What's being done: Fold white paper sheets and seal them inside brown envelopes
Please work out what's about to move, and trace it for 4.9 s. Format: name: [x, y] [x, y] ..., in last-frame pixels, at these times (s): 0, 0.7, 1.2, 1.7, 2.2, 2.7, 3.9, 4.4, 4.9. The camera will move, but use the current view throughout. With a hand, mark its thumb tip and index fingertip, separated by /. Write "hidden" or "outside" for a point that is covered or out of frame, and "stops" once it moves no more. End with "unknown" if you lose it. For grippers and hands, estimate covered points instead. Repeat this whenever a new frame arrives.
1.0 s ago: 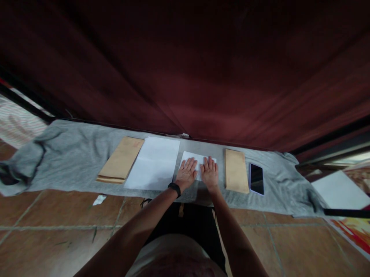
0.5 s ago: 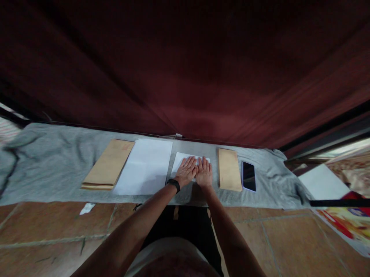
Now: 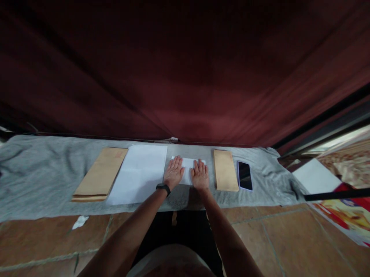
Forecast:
left hand: [183, 169]/[182, 160] [180, 170]/[181, 160] [183, 170]/[181, 160] [184, 171]/[181, 160] [184, 171]/[181, 161] [189, 183]/[190, 172] [186, 183]/[187, 172] [185, 182]/[187, 172] [186, 176]/[187, 167]
right hand: [192, 170]/[196, 161] [184, 170]/[186, 162] [194, 170]/[199, 162] [189, 177]/[192, 167] [194, 181]/[201, 172] [194, 182]/[201, 172] [195, 175]/[199, 167] [188, 171]/[189, 163] [193, 170]/[197, 162]

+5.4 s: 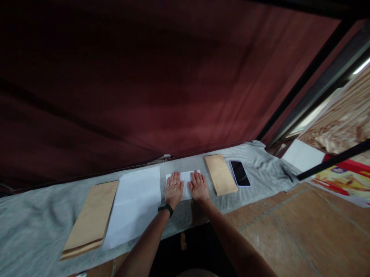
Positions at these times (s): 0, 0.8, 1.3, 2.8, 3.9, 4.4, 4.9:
folded white paper sheet: [184, 185] [184, 185] [184, 185] [193, 176] [189, 192] [192, 194] [187, 194]
left hand: [182, 184]/[180, 174] [184, 198]/[179, 187] [183, 198]/[178, 187] [179, 191]/[178, 183] [184, 193]/[189, 192] [177, 196]/[179, 192] [175, 198]/[174, 185]
right hand: [190, 184]/[192, 174] [192, 185]/[194, 175] [199, 193]/[201, 183] [203, 180]/[201, 178] [210, 198]/[206, 192] [216, 197]/[212, 188] [188, 200]/[187, 189]

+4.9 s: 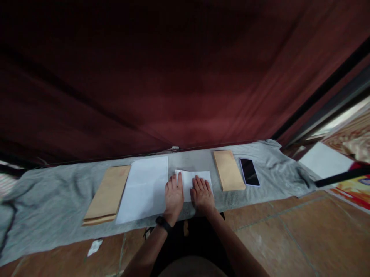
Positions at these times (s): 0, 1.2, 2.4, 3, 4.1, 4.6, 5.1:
left hand: [181, 187]/[182, 175] [186, 184]/[182, 174] [192, 189]/[194, 178] [187, 184]/[181, 174] [189, 198]/[188, 186] [193, 202]/[195, 192] [193, 207]/[197, 199]
right hand: [194, 191]/[193, 180] [195, 183]/[197, 173] [191, 184]/[190, 176] [199, 185]/[204, 174] [195, 190]/[196, 179] [205, 188]/[206, 179] [192, 191]/[189, 181]

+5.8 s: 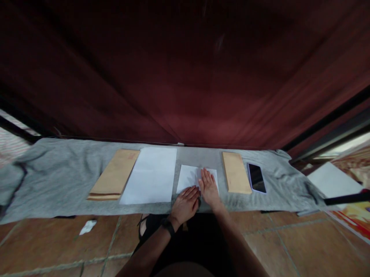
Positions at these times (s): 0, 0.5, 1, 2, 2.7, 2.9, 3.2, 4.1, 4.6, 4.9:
left hand: [197, 201]/[202, 194] [197, 195]/[193, 181] [192, 193]/[189, 178] [194, 177]/[188, 167] [193, 184]/[195, 174] [194, 184]/[196, 174] [196, 184]/[196, 174] [201, 187]/[196, 174] [197, 184]/[194, 174] [196, 184]/[194, 173]
right hand: [200, 181]/[202, 170] [205, 191]/[210, 180] [208, 193]/[214, 182] [208, 193]/[214, 181] [196, 184]/[196, 174] [197, 184]/[198, 174] [203, 185]/[206, 175] [219, 196]/[221, 190] [217, 189]/[217, 191] [216, 186]/[216, 187]

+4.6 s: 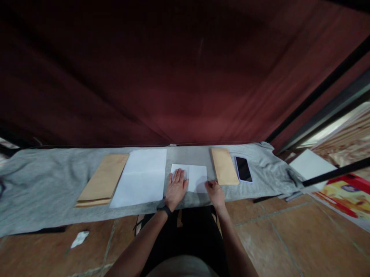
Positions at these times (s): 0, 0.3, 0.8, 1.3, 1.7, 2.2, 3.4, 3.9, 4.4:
folded white paper sheet: [188, 178] [189, 178] [189, 156] [191, 180] stops
left hand: [187, 181]/[185, 172] [186, 181]/[184, 171] [171, 176]/[170, 167] [182, 180]/[184, 175] [203, 185]/[205, 178] [195, 175]/[193, 166] [189, 203]/[191, 191] [181, 199]/[189, 191] [182, 198]/[190, 190]
right hand: [207, 183]/[208, 186] [205, 181]/[206, 182] [206, 173]/[201, 168] [204, 199]/[196, 193] [203, 201]/[195, 193] [202, 201]/[195, 193] [202, 198]/[195, 192] [197, 189]/[193, 184] [191, 174]/[188, 166]

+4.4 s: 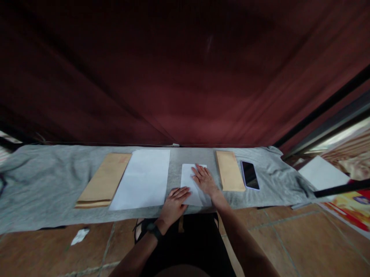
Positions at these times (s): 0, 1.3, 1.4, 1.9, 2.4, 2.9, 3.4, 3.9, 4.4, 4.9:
left hand: [185, 203]/[193, 195] [185, 202]/[193, 195] [185, 202]/[193, 195] [186, 202]/[192, 199] [181, 205]/[190, 200] [185, 200]/[188, 198] [199, 195]/[201, 185] [200, 179]/[197, 169] [192, 188]/[192, 177] [194, 210]/[193, 193]
right hand: [194, 178]/[192, 169] [199, 181]/[197, 172] [200, 189]/[197, 179] [209, 209]/[204, 199] [211, 207]/[205, 201] [210, 202]/[205, 199] [213, 203]/[203, 194] [212, 206]/[202, 194] [208, 206]/[202, 193] [207, 209]/[201, 196]

